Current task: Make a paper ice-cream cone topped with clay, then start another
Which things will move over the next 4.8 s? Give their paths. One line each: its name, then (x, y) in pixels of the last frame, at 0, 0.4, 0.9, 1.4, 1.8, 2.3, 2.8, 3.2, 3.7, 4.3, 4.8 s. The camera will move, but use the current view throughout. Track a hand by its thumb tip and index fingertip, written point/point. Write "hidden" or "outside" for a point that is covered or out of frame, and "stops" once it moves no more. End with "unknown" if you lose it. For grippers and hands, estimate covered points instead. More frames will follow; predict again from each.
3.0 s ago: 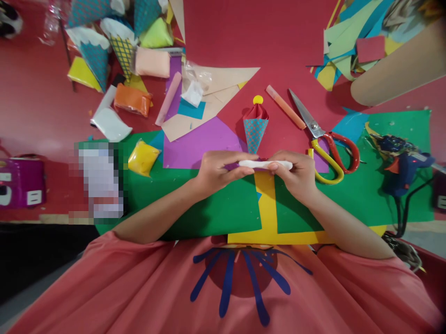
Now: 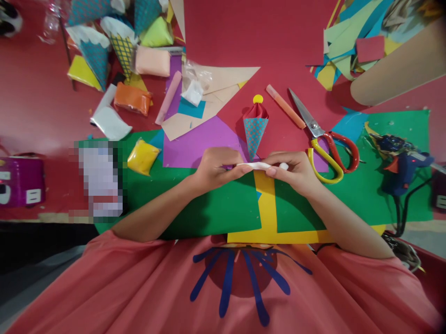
white clay strip: (262, 166) (266, 152) (264, 155) (264, 161) (262, 161) (258, 162) (261, 163) (259, 164) (258, 159) (259, 161) (261, 161)
left hand: (255, 168)/(237, 177) (253, 152)/(257, 144) (256, 169)/(259, 142) (256, 166)/(259, 161) (254, 166)/(262, 158) (257, 170)/(261, 158) (258, 167)/(259, 162) (258, 169)/(259, 163) (256, 164)/(255, 158) (258, 165)/(260, 156) (256, 166)/(258, 156)
right hand: (262, 169)/(256, 172) (266, 160)/(264, 148) (267, 157)/(265, 154) (260, 166)/(258, 159) (260, 164)/(257, 161) (260, 166)/(260, 159) (260, 167)/(258, 163) (259, 168)/(258, 161) (263, 165)/(263, 153) (260, 168)/(260, 157) (260, 165)/(261, 160)

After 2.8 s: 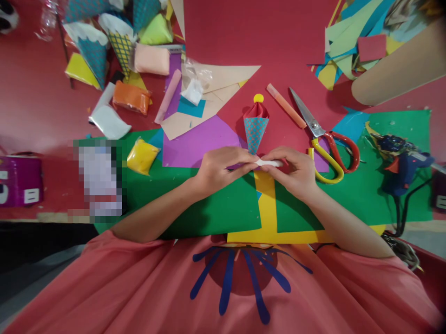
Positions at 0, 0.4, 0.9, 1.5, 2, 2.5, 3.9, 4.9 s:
white clay strip: (261, 162) (260, 163) (258, 159) (260, 160) (262, 161) (262, 161) (263, 162) (263, 151)
left hand: (258, 167)/(259, 162) (258, 169)/(260, 162) (256, 164)/(255, 158) (258, 165)/(261, 156) (257, 166)/(259, 156) (257, 170)/(262, 157) (257, 167)/(261, 164) (252, 155)/(252, 152)
right hand: (260, 167)/(258, 163) (259, 168)/(258, 161) (263, 165)/(264, 152) (260, 168)/(260, 156) (260, 165)/(261, 160) (261, 165)/(261, 160) (257, 174)/(258, 155) (273, 153)/(278, 148)

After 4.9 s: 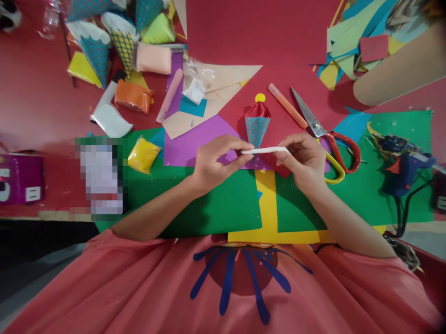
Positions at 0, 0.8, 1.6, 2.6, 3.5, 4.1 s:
white clay strip: (265, 150) (267, 151) (266, 151) (259, 161) (262, 162) (262, 161)
left hand: (254, 154)/(253, 151) (256, 160)/(258, 145) (250, 161)/(256, 137) (260, 165)/(260, 153) (260, 169)/(262, 159) (259, 167)/(262, 163)
right hand: (274, 152)/(279, 148) (277, 156)/(282, 151) (276, 158)/(278, 149) (263, 165)/(262, 161) stops

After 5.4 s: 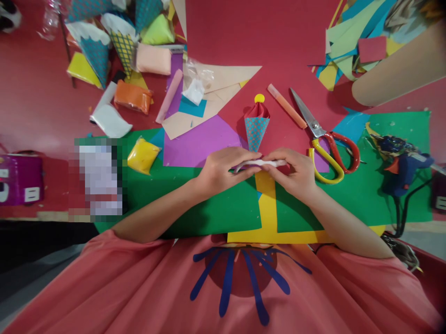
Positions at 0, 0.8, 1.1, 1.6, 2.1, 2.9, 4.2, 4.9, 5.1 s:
left hand: (260, 169)/(262, 159) (258, 164)/(258, 157) (258, 163)/(256, 159) (258, 164)/(260, 160) (258, 159)/(259, 151) (258, 166)/(260, 162) (260, 167)/(260, 158) (259, 163)/(259, 160) (262, 169)/(260, 159)
right hand: (261, 165)/(262, 164) (262, 164)/(261, 161) (262, 163)/(261, 156) (264, 160)/(263, 160) (266, 158)/(266, 153) (258, 169)/(260, 160) (261, 165)/(259, 157) (261, 165)/(259, 158) (260, 165)/(258, 163)

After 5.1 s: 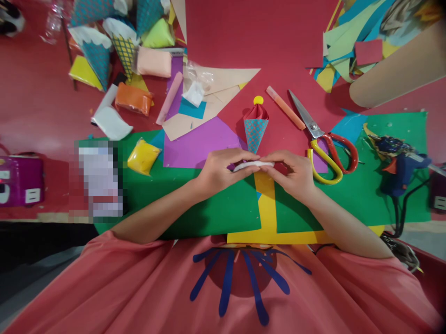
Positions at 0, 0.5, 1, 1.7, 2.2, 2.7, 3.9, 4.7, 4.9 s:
left hand: (261, 170)/(259, 160) (262, 169)/(259, 159) (259, 163)/(258, 162) (258, 166)/(260, 163) (259, 166)/(256, 160) stops
right hand: (260, 166)/(257, 163) (259, 167)/(256, 162) (257, 172)/(256, 155) (257, 170)/(256, 156) (259, 166)/(260, 158) (260, 166)/(260, 154) (262, 166)/(257, 162) (263, 168)/(259, 145) (262, 165)/(258, 161)

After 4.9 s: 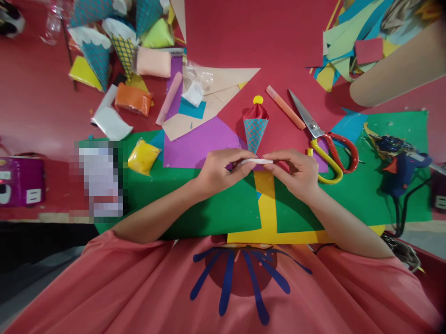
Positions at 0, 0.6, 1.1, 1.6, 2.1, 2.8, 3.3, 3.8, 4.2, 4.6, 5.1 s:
white clay strip: (254, 161) (256, 162) (252, 157) (256, 155) (256, 158) (256, 159) (254, 160) (250, 159) (252, 156) (253, 157) (256, 151)
left hand: (258, 162)/(258, 160) (261, 163)/(262, 162) (259, 154)/(262, 150) (258, 156)/(255, 155) (258, 158)/(253, 155) (263, 164)/(253, 155) (263, 163)/(255, 158) (261, 160)/(255, 161) (260, 159)/(251, 157) (256, 160)/(253, 159) (251, 150)/(250, 151)
right hand: (262, 165)/(258, 161) (263, 165)/(256, 163) (263, 162)/(260, 152) (272, 150)/(268, 150) (261, 161)/(260, 157) (258, 164)/(258, 160) (258, 165)/(254, 163) (260, 161)/(258, 168) (263, 157)/(262, 157) (258, 162)/(259, 158) (263, 159)/(266, 151)

